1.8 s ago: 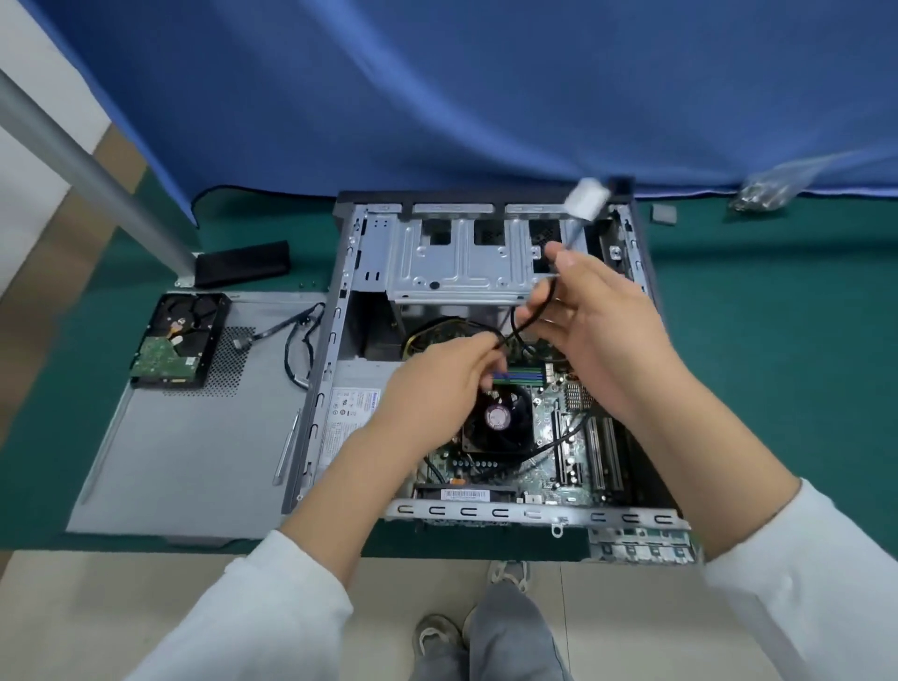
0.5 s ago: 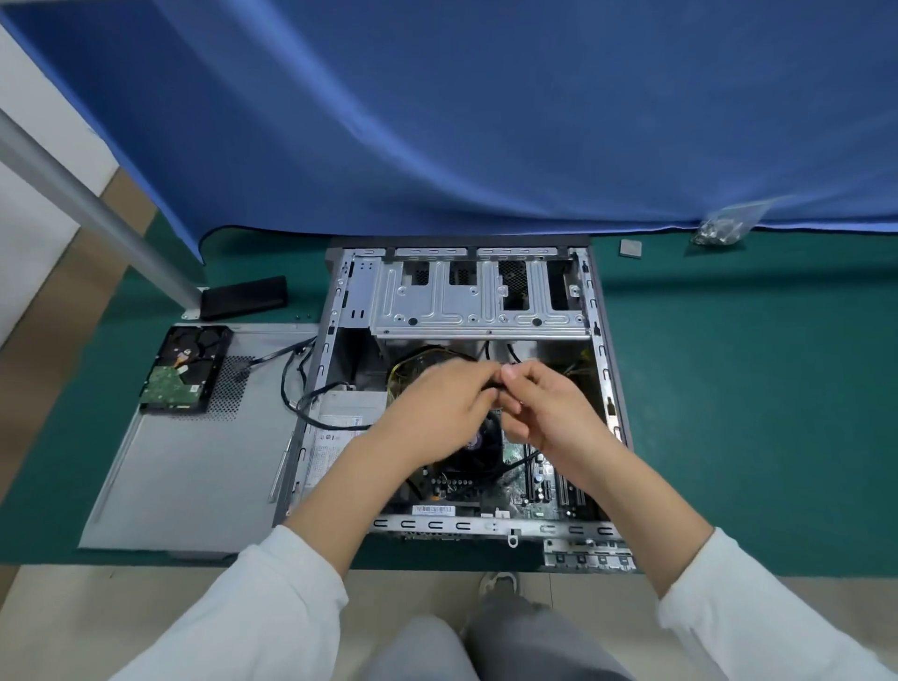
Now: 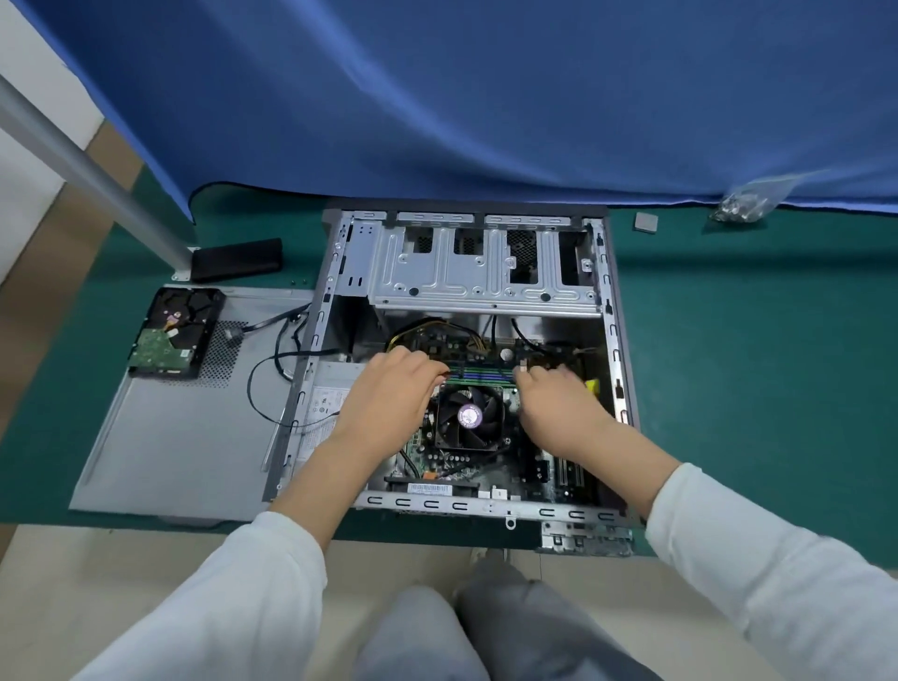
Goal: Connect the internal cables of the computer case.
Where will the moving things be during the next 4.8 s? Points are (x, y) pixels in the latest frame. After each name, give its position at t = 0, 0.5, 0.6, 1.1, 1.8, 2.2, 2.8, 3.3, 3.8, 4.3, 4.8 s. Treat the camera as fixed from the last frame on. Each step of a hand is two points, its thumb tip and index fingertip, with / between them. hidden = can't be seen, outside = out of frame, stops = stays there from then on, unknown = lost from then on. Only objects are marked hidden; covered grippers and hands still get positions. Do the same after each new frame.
black cable with yellow connector: (572, 374) (560, 382) (557, 383) (546, 390) hidden hidden hidden hidden hidden hidden hidden
flat black SATA data cable: (269, 416) (359, 394) (385, 375) (412, 368) (446, 391) (437, 371) (422, 405) (414, 411) (412, 421) (413, 417) (417, 415)
left hand: (440, 377)/(443, 367) (512, 361)/(515, 360) (529, 355)/(531, 365) (522, 364)/(535, 361) (572, 349)/(562, 347) (580, 345)/(579, 349) (577, 343)/(579, 332) (568, 340)/(558, 329) (565, 347)/(557, 350) (569, 348)/(559, 347) (571, 344)/(566, 349)
right hand: (531, 405)/(518, 358) (543, 437)/(511, 396) (546, 435)/(507, 396) (593, 387)/(585, 341) (601, 347)/(639, 307) (597, 347)/(630, 315) (590, 347)/(626, 321) stops

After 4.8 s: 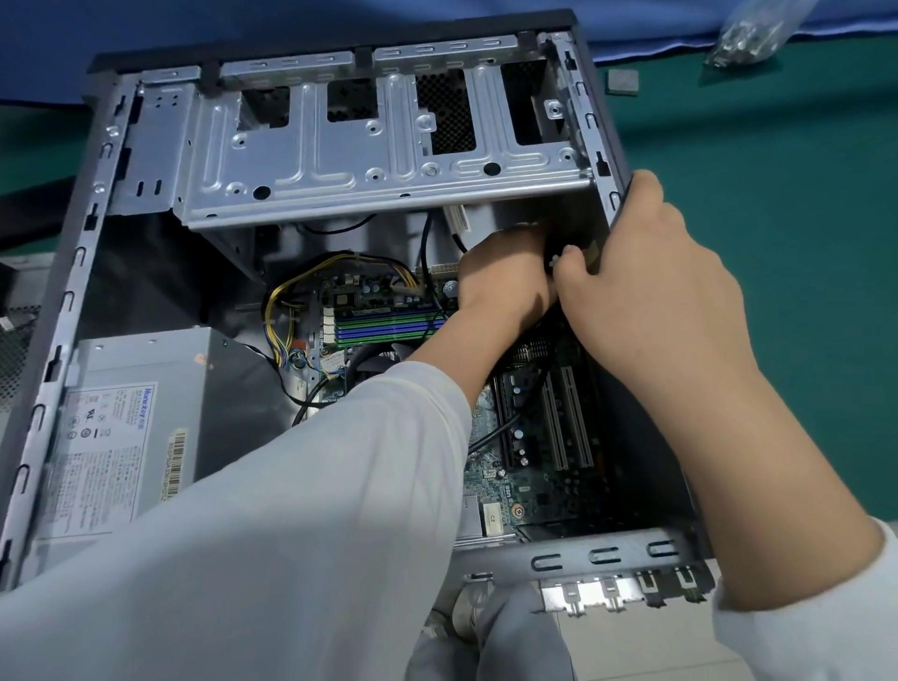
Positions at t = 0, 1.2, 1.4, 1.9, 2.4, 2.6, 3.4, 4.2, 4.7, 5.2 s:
left hand: (545, 255)/(538, 261) (541, 254)/(534, 249) (543, 256)/(534, 262) (536, 255)/(534, 254) (536, 257)/(530, 263) (537, 259)/(530, 270) (539, 262)/(534, 269) (542, 269)/(535, 281) stops

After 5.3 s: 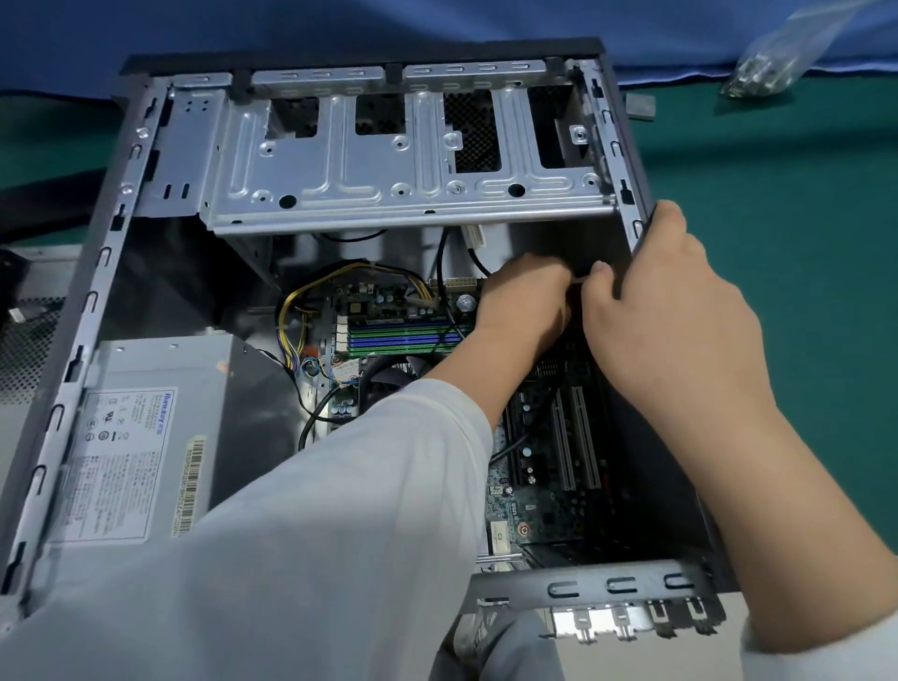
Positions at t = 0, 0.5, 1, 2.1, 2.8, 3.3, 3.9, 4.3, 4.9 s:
black cable with yellow connector: hidden hidden hidden (464, 314) (451, 310) (534, 316) (521, 298) (516, 326) (456, 326)
flat black SATA data cable: (321, 418) (315, 419) hidden (293, 271) (281, 265) (359, 340) stops
left hand: (560, 280)/(551, 301) (553, 287)/(546, 298) (523, 295)/(541, 277) (249, 256)/(236, 254) (241, 268)/(242, 227) (540, 346)/(558, 224) (551, 315)/(569, 263) (551, 330)/(556, 310) (551, 318)/(554, 325)
right hand: (603, 259)/(654, 214) (605, 245)/(656, 212) (625, 244)/(657, 216) (530, 361)/(501, 338) (511, 327)/(463, 289) (569, 323)/(524, 303) (550, 306)/(537, 268) (631, 236)/(662, 185) (633, 239)/(668, 189)

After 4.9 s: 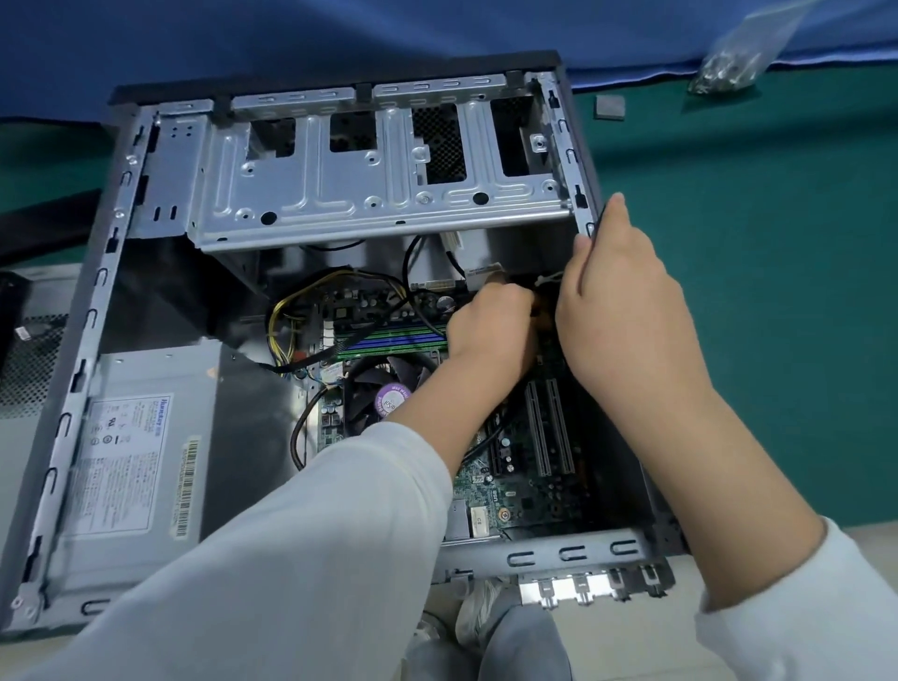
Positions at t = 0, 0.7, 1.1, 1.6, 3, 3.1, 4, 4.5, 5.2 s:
left hand: (524, 315)/(528, 321) (522, 315)/(527, 320) (525, 317)/(531, 322) (539, 306)/(541, 314) (545, 296)/(544, 309) (543, 296)/(544, 316) (526, 291)/(519, 302) (531, 292)/(516, 298) (537, 284)/(516, 300)

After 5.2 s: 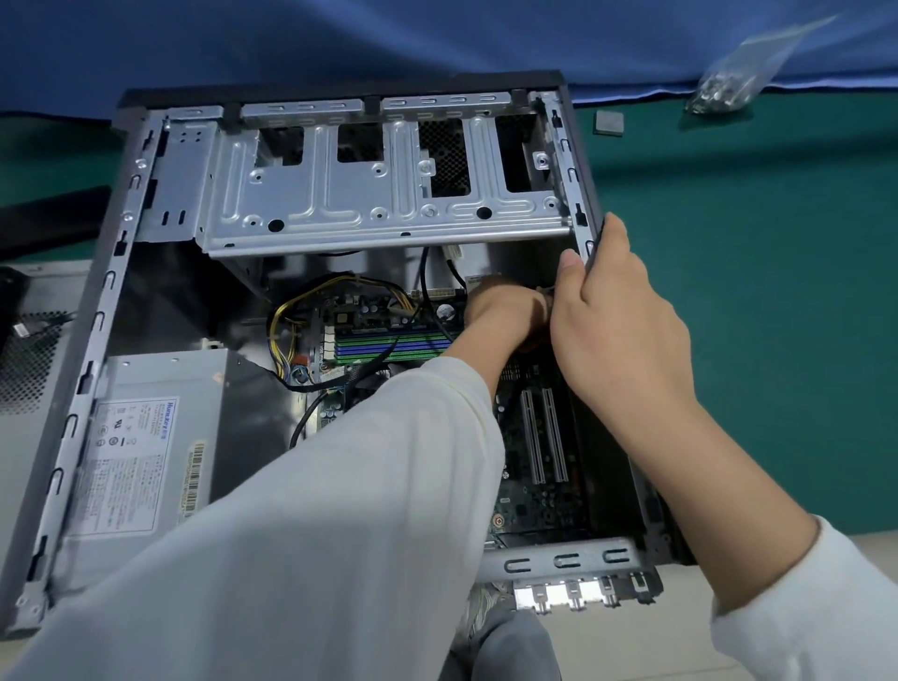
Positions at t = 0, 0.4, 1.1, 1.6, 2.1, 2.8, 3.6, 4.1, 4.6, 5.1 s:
black cable with yellow connector: (442, 326) (443, 326) (440, 322) (443, 324) (425, 305) (450, 351) (450, 351) hidden hidden hidden
black cable with orange connector: (484, 443) (484, 443) (484, 443) (484, 443) (484, 443) (463, 443) (547, 359) (525, 364) (527, 363) (486, 422)
left hand: (536, 296)/(514, 310) (535, 297)/(516, 312) (547, 308)/(540, 327) (537, 299)/(519, 312) (516, 322)/(526, 321) (414, 322)/(418, 279) (417, 333)/(428, 304) (436, 336)/(472, 331) (469, 383)/(472, 318) (466, 303)/(469, 287)
right hand: (573, 251)/(612, 207) (573, 249)/(609, 205) (603, 239)/(596, 286) (608, 236)/(587, 284) (597, 239)/(607, 214) (496, 437)/(455, 411) (512, 369)/(515, 379) (510, 355)/(504, 396) (513, 360)/(507, 399) (488, 428)/(486, 435)

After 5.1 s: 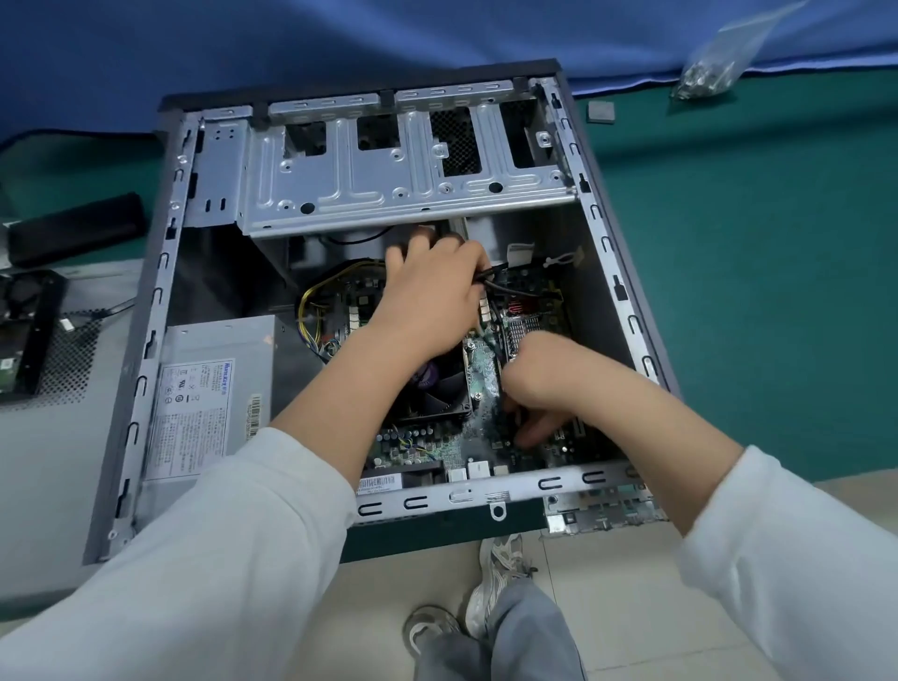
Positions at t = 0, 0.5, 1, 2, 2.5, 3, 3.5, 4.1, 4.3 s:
black cable with orange connector: (508, 376) (491, 303) (497, 285) (508, 262) (512, 262) (510, 267) (503, 287) (494, 285) (499, 281)
left hand: (481, 274)/(483, 261) (499, 264)/(500, 269) (496, 292)/(492, 264) (482, 336)/(487, 286) (485, 339)/(491, 275) (470, 317)/(489, 284) (469, 324)/(481, 297) (479, 320)/(494, 270) (489, 311)/(497, 272)
right hand: (508, 386)/(509, 390) (480, 321)/(472, 324) (501, 274)/(517, 264) (516, 191)/(500, 200) (531, 186)/(524, 198) (502, 257)/(493, 254) (534, 257)/(524, 259) (529, 252)/(500, 246) (522, 250)/(513, 238)

